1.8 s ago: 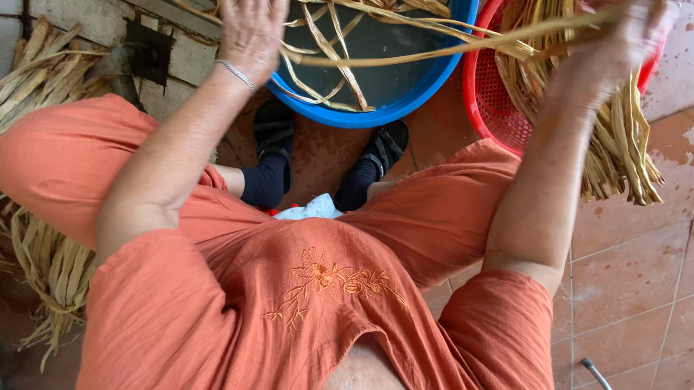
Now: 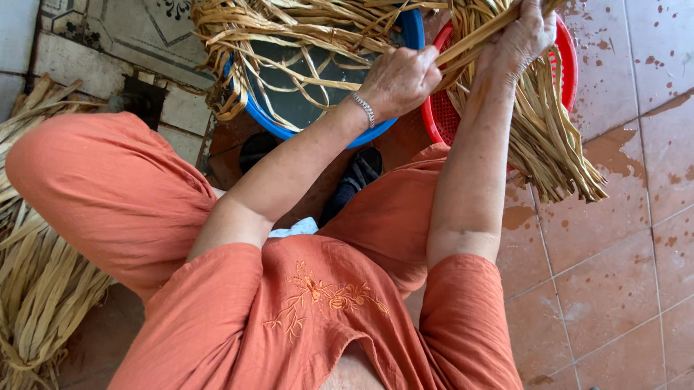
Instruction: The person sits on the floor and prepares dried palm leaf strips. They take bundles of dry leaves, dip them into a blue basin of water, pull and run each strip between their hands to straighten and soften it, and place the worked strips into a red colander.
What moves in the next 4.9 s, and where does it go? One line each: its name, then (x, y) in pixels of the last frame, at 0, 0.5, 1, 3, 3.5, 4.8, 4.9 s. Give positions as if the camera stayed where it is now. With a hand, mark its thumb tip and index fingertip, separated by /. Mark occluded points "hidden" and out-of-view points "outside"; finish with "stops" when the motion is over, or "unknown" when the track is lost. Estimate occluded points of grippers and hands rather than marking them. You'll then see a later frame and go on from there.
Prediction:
bunch of palm leaf strips: (461, 52) (459, 67) (422, 65) (421, 88) (415, 99) (421, 60) (443, 56)
left hand: (433, 63)/(427, 68) (430, 87)/(422, 92) (386, 80)/(380, 97) (324, 86)/(320, 86) (315, 100)/(314, 101) (425, 16)/(427, 22) (443, 27)/(440, 38)

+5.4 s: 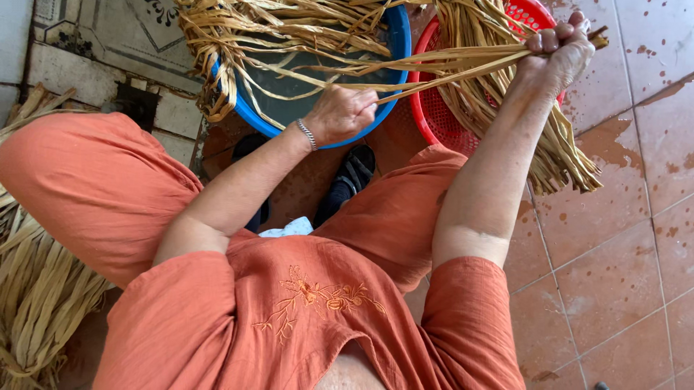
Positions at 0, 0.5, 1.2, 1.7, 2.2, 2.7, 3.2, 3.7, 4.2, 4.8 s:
bunch of palm leaf strips: (445, 60) (434, 90) (416, 119) (414, 114) (441, 66) (421, 62) (443, 61) (409, 67) (399, 64) (410, 73)
left hand: (373, 105)/(366, 108) (292, 109)/(293, 105) (337, 104)/(337, 85) (395, 57)/(399, 64) (448, 33)/(435, 44) (365, 92)/(358, 97) (292, 81)/(291, 85) (317, 127)/(315, 124) (354, 40)/(357, 45) (424, 10)/(423, 26)
right hand: (590, 16)/(583, 8) (568, 34)/(552, 33) (493, 49)/(479, 55) (454, 37)/(442, 38) (492, 1)/(484, 2) (580, 7)/outside (618, 26)/(629, 9) (433, 12)/(438, 23) outside/(414, 10) outside

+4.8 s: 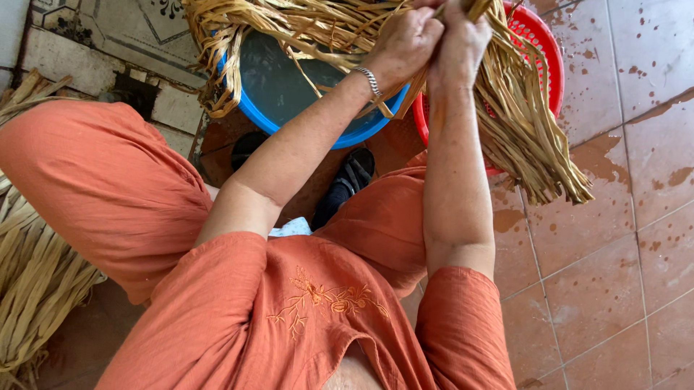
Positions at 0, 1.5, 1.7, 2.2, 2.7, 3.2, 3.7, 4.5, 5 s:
bunch of palm leaf strips: (418, 81) (441, 101) (444, 108) (447, 122) (447, 110) (360, 82) (317, 111) (380, 20) (370, 13)
left hand: (435, 20)/(433, 36) (354, 122)/(348, 125) (337, 116)/(331, 119) (299, 105)/(299, 93) (355, 110)/(387, 77) (260, 66)/(258, 45) (284, 107)/(284, 103) (393, 32)/outside outside
right hand: outside (602, 112)/(597, 107) (602, 135)/(600, 130) (614, 161)/(607, 156) (642, 148)/(634, 145) (450, 51)/(457, 45) (327, 106)/(326, 96) outside outside

